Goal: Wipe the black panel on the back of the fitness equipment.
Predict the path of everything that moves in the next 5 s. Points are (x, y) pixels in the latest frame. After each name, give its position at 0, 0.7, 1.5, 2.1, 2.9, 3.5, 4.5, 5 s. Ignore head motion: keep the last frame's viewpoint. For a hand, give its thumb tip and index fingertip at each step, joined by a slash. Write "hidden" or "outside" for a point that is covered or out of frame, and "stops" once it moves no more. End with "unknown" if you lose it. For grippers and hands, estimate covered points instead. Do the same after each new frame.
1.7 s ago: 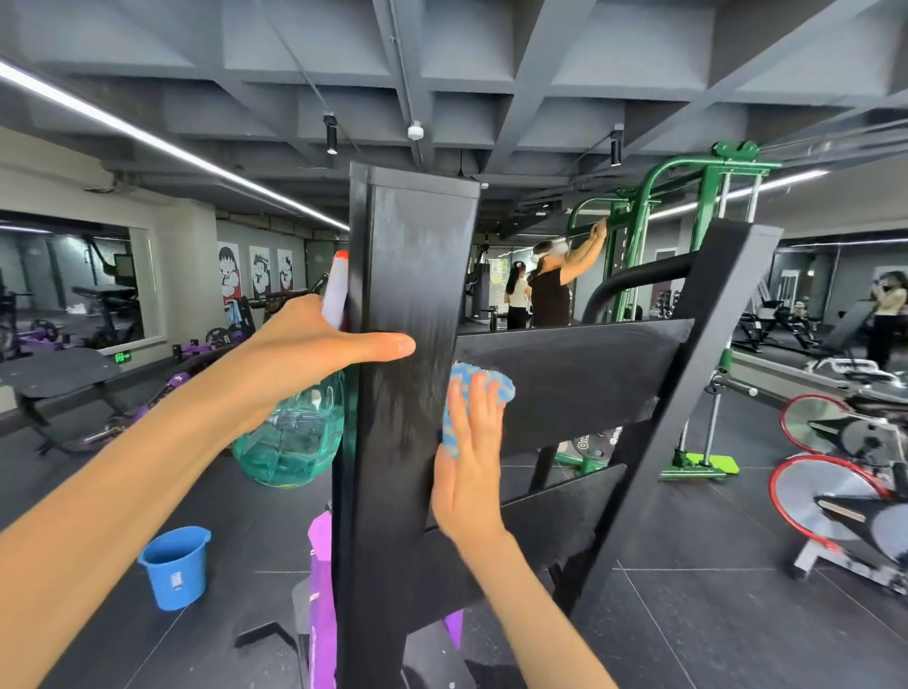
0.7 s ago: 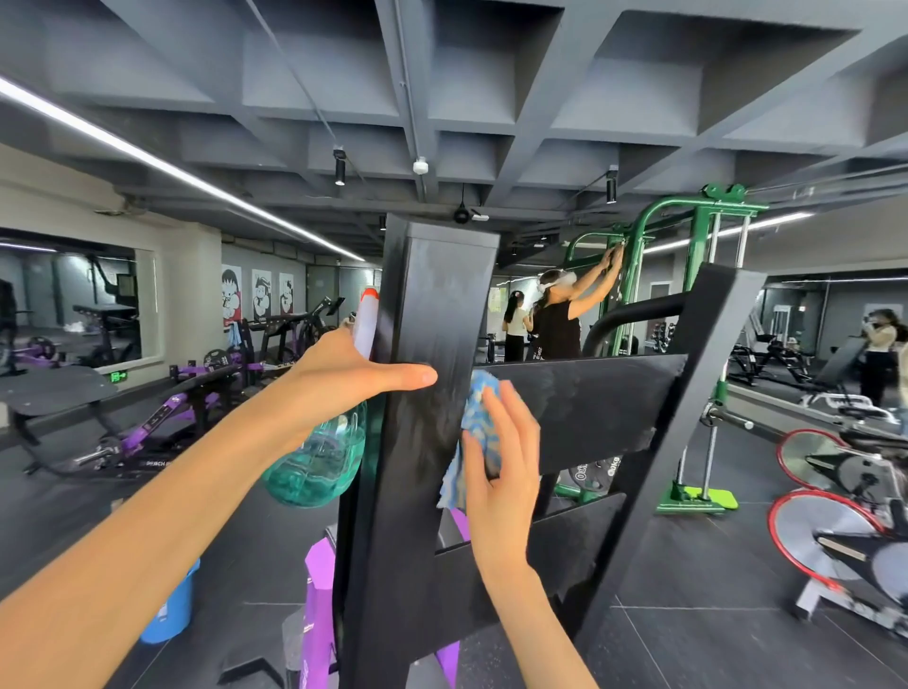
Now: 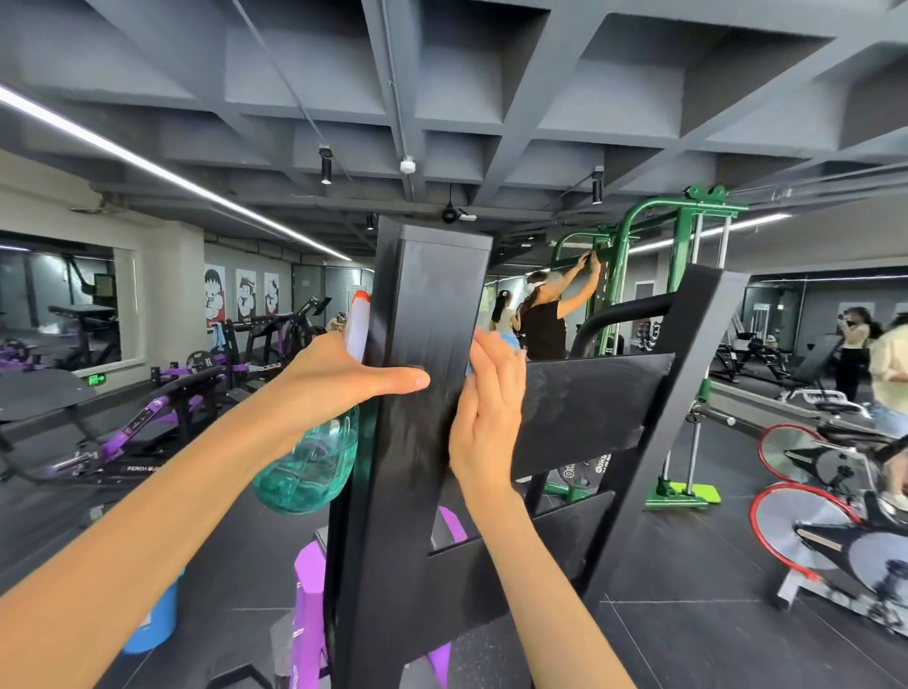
green spray bottle: (312, 449) (314, 450) (314, 446) (316, 446) (316, 447) (314, 450) (308, 451) (270, 433)
blue striped cleaning cloth: (497, 345) (571, 369) (614, 405) (482, 448) (471, 457) (486, 384) (445, 505) (409, 413)
left hand: (430, 366)/(354, 281) (430, 368)/(359, 281) (429, 372)/(383, 294) (429, 373)/(378, 287) (437, 373)/(378, 289) (426, 367)/(356, 287) (414, 336)/(371, 331) (316, 293)/(322, 339)
right hand: (477, 377)/(464, 347) (569, 389)/(576, 347) (595, 428)/(615, 388) (484, 484)/(463, 451) (476, 498)/(452, 456) (464, 429)/(462, 376) (453, 485)/(453, 436) (392, 384)/(481, 356)

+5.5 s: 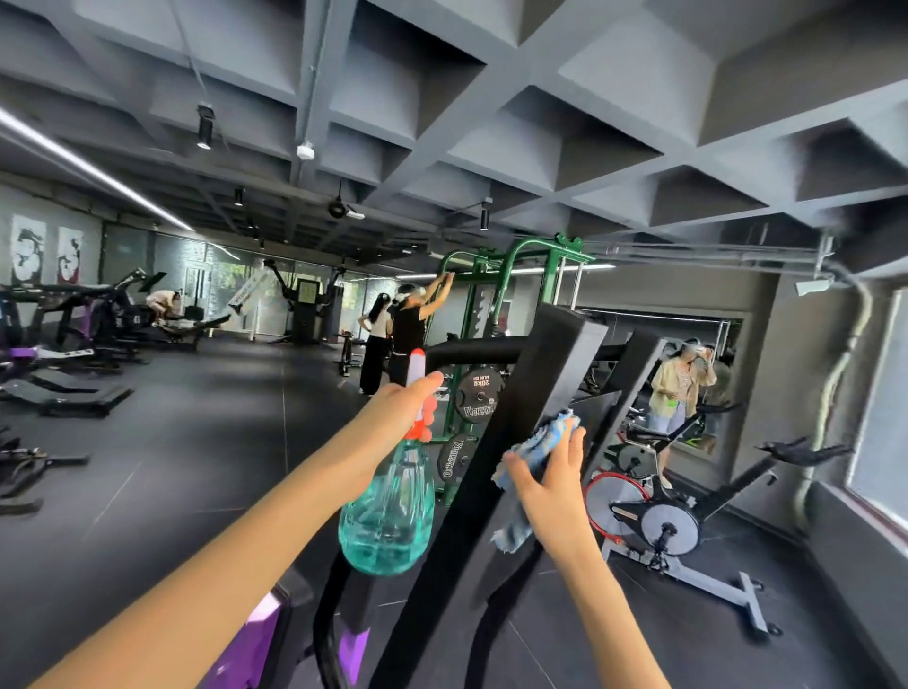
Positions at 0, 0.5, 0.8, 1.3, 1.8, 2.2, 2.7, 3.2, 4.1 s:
green spray bottle: (393, 490) (378, 509) (367, 510) (382, 508) (370, 528) (352, 537) (362, 554) (385, 563) (426, 585)
blue striped cleaning cloth: (533, 462) (549, 393) (492, 502) (508, 475) (535, 426) (550, 388) (465, 558) (494, 519) (541, 527)
left hand: (438, 374)/(436, 410) (433, 384)/(425, 421) (425, 386)/(419, 420) (424, 443)/(420, 443) (421, 446)/(420, 443) (409, 440)/(414, 458) (408, 451)/(412, 473) (452, 473)/(428, 481) (494, 517)/(447, 497)
right hand: (508, 449)/(559, 412) (529, 354)/(575, 364) (461, 462)/(506, 473) (469, 448)/(532, 437) (487, 406)/(569, 396) (522, 351)/(591, 362) (435, 517)/(503, 505) (453, 504)/(530, 479) (540, 513)/(543, 518)

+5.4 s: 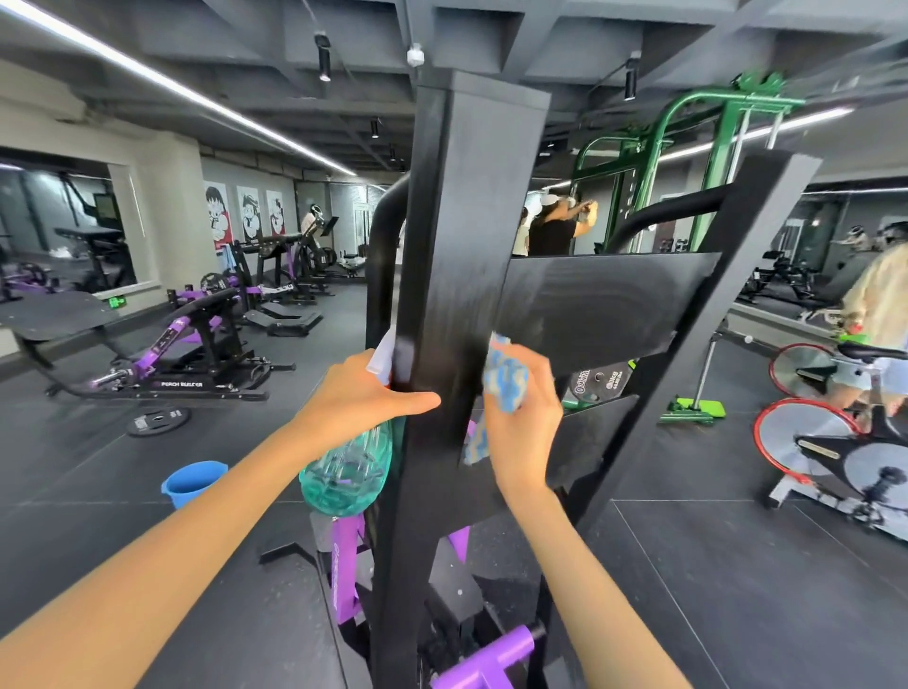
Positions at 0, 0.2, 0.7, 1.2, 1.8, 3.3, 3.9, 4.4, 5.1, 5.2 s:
blue striped cleaning cloth: (498, 386) (512, 326) (571, 319) (578, 349) (564, 332) (476, 436) (548, 372) (503, 436) (604, 408) (596, 435)
left hand: (432, 393)/(394, 352) (435, 393)/(410, 343) (437, 391)/(394, 315) (437, 392)/(398, 319) (437, 393)/(395, 320) (438, 398)/(395, 396) (446, 402)/(409, 374) (441, 407)/(416, 376) (437, 404)/(420, 370) (437, 403)/(420, 369)
right hand: (495, 379)/(496, 342) (503, 323)/(512, 290) (546, 325)/(579, 286) (641, 328)/(586, 294) (559, 330)/(567, 301) (497, 465)/(471, 422) (552, 386)/(562, 349) (524, 466)/(503, 425) (605, 426)/(620, 403) (606, 436)/(615, 427)

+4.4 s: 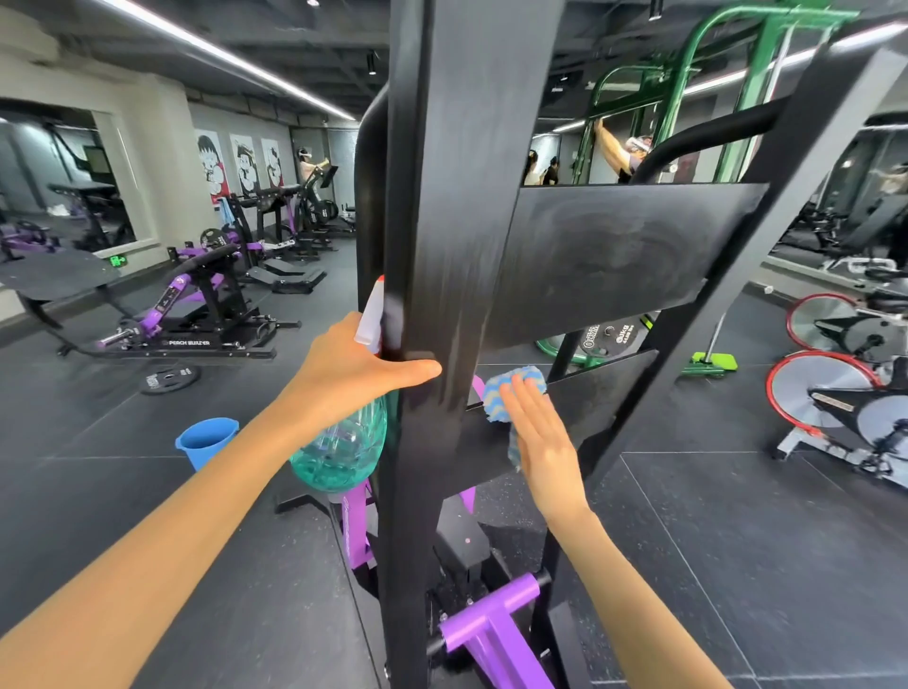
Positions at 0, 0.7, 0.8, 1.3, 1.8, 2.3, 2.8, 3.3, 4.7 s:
blue striped cleaning cloth: (511, 396) (620, 364) (610, 393) (620, 386) (489, 429) (467, 461) (539, 435) (528, 461) (581, 443)
left hand: (440, 368)/(412, 333) (436, 364)/(416, 326) (436, 363)/(417, 325) (436, 364)/(418, 329) (435, 366)/(419, 335) (437, 363)/(421, 333) (439, 365)/(432, 331) stops
right hand: (533, 428)/(511, 384) (621, 384)/(638, 359) (621, 394)/(630, 384) (634, 375)/(640, 373) (505, 435)/(500, 405) (463, 472)/(456, 457) (544, 446)/(550, 431) (529, 467)/(529, 457) (594, 437)/(595, 431)

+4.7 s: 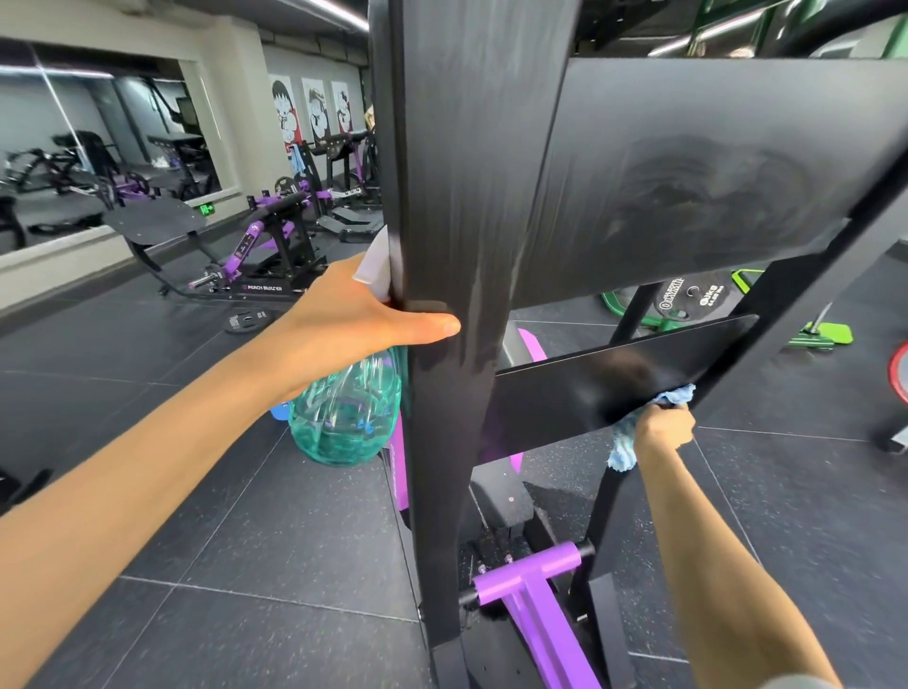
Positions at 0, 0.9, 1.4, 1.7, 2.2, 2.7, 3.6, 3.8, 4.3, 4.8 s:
green spray bottle: (349, 393) (350, 397) (348, 399) (344, 399) (337, 411) (283, 346) (206, 331) (176, 336) (206, 351) (254, 356)
blue striped cleaning cloth: (641, 419) (559, 441) (494, 436) (494, 419) (475, 397) (418, 330) (457, 288) (420, 357) (451, 272) (468, 262)
left hand: (454, 321)/(446, 283) (454, 324)/(452, 269) (464, 326)/(436, 279) (459, 325)/(442, 269) (460, 326)/(425, 292) (360, 246)/(286, 245) (230, 241)/(248, 204) (203, 244)/(217, 226) (243, 261)/(263, 235) (302, 276)/(305, 268)
right hand: (658, 414)/(660, 407) (584, 440)/(576, 425) (525, 416)/(513, 383) (517, 402)/(520, 366) (519, 349)/(541, 332) (397, 309)/(519, 252) (415, 264)/(543, 234) (393, 295)/(488, 307) (387, 244)/(552, 195) (406, 222)/(556, 199)

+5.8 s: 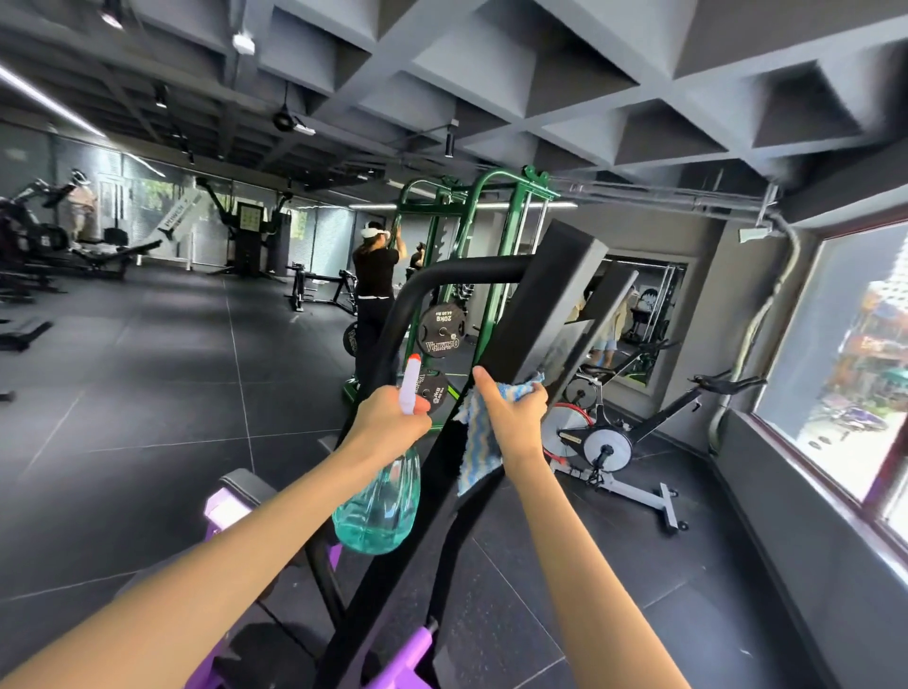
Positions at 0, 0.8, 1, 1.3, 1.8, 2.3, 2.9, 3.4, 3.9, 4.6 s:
green spray bottle: (380, 493) (361, 494) (364, 508) (348, 545) (339, 570) (328, 620) (298, 646) (288, 664) (314, 645) (315, 666)
blue striped cleaning cloth: (490, 422) (505, 403) (492, 401) (492, 409) (464, 453) (425, 526) (390, 581) (372, 602) (386, 573) (382, 584)
left hand: (414, 415)/(428, 405) (397, 421)/(411, 412) (394, 439)/(408, 436) (382, 474)/(398, 469) (362, 516)/(380, 493) (356, 555)/(364, 549) (330, 575)/(325, 586) (320, 594)/(315, 595) (339, 580)/(335, 582) (337, 603)/(338, 608)
right hand: (474, 364)/(527, 370) (475, 365)/(546, 352) (470, 357)/(531, 364) (464, 368)/(522, 369) (437, 429)/(503, 411) (398, 507)/(459, 483) (369, 576)/(430, 543) (348, 597)/(412, 573) (356, 571)/(425, 546) (355, 583)/(423, 555)

